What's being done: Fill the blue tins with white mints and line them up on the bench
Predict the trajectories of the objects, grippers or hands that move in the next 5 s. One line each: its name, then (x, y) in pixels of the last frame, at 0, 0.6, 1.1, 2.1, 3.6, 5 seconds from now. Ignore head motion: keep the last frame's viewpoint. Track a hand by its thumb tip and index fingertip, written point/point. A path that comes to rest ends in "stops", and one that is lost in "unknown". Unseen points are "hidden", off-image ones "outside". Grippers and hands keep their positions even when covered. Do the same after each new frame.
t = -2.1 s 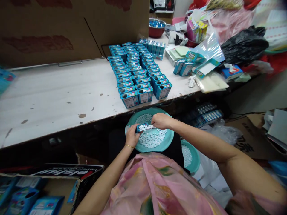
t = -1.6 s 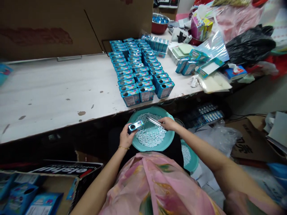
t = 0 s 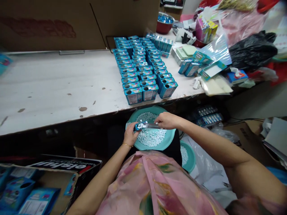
narrow metal scoop: (152, 126) (148, 135) (152, 133) (154, 125) (151, 126) (152, 131)
right hand: (160, 125)/(157, 128) (154, 136)/(151, 137) (163, 133)/(156, 133) (161, 128)/(157, 126) (161, 126)/(155, 129) (161, 131)/(156, 133)

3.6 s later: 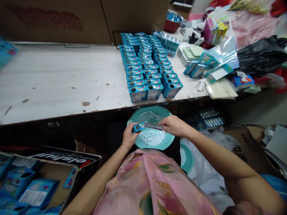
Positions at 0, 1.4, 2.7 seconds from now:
blue mint tin: (139, 127) (139, 127) (112, 93)
narrow metal scoop: (153, 126) (153, 130) (152, 132)
left hand: (140, 131)/(138, 124) (140, 131)/(137, 124) (114, 94)/(103, 89)
right hand: (163, 126)/(157, 129) (163, 132)/(157, 133) (169, 134)/(166, 129)

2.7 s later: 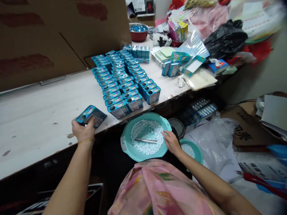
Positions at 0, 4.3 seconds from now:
blue mint tin: (92, 116) (95, 91)
teal plastic basin: (191, 153) (202, 124)
left hand: (94, 117)/(81, 116) (148, 121)/(149, 123)
right hand: (164, 138)/(160, 133) (232, 131)/(239, 138)

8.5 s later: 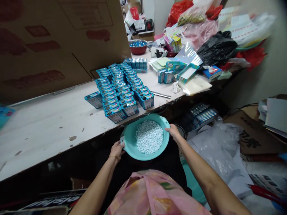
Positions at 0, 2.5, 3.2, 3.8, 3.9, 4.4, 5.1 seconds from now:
blue mint tin: hidden (67, 192) (111, 161) (125, 138) (128, 138) (132, 138) (126, 138)
narrow metal scoop: (161, 95) (140, 145) (142, 139) (143, 133) (142, 131) (134, 136) (147, 131)
teal plastic basin: (146, 137) (140, 140) stops
left hand: (126, 141)/(125, 139) (49, 203)/(62, 190) (107, 167)/(111, 157) (124, 144)/(121, 138) (127, 143)/(124, 136) (131, 144)/(130, 138) (126, 144)/(122, 138)
right hand: (166, 129)/(166, 127) (147, 145)/(147, 146) unknown

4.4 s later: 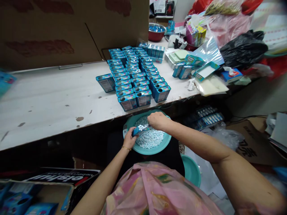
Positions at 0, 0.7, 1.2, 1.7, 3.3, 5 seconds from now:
blue mint tin: (139, 130) (133, 129) (130, 128) (137, 130) (137, 132) (138, 135)
narrow metal scoop: (145, 127) (154, 124) (145, 139) (144, 128) hidden (148, 133)
left hand: (138, 135)/(137, 129) (132, 134)/(129, 128) (130, 133)/(125, 128) (135, 135)/(134, 129) (136, 137)/(135, 130) (138, 139)/(137, 132)
right hand: (152, 122)/(151, 122) (162, 127)/(159, 127) (155, 138)/(150, 138) (154, 125)/(151, 127) unknown

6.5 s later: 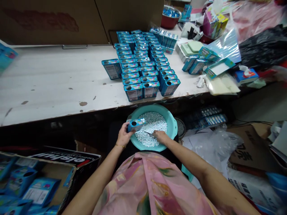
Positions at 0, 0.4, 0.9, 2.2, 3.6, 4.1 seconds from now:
blue mint tin: (136, 125) (135, 126) (138, 127) (113, 76) stops
blue mint tin: hidden hidden hidden hidden (112, 140) (139, 128)
narrow metal scoop: (148, 133) (152, 131) (154, 123) (155, 126) hidden (153, 125)
left hand: (135, 130)/(131, 123) (134, 131)/(130, 125) (139, 132)/(136, 124) (23, 143)/outside (112, 147)/(106, 137) (140, 131)/(139, 124)
right hand: (157, 136)/(154, 137) (162, 131)/(156, 132) (167, 124)/(161, 124) (160, 129)/(158, 127) unknown

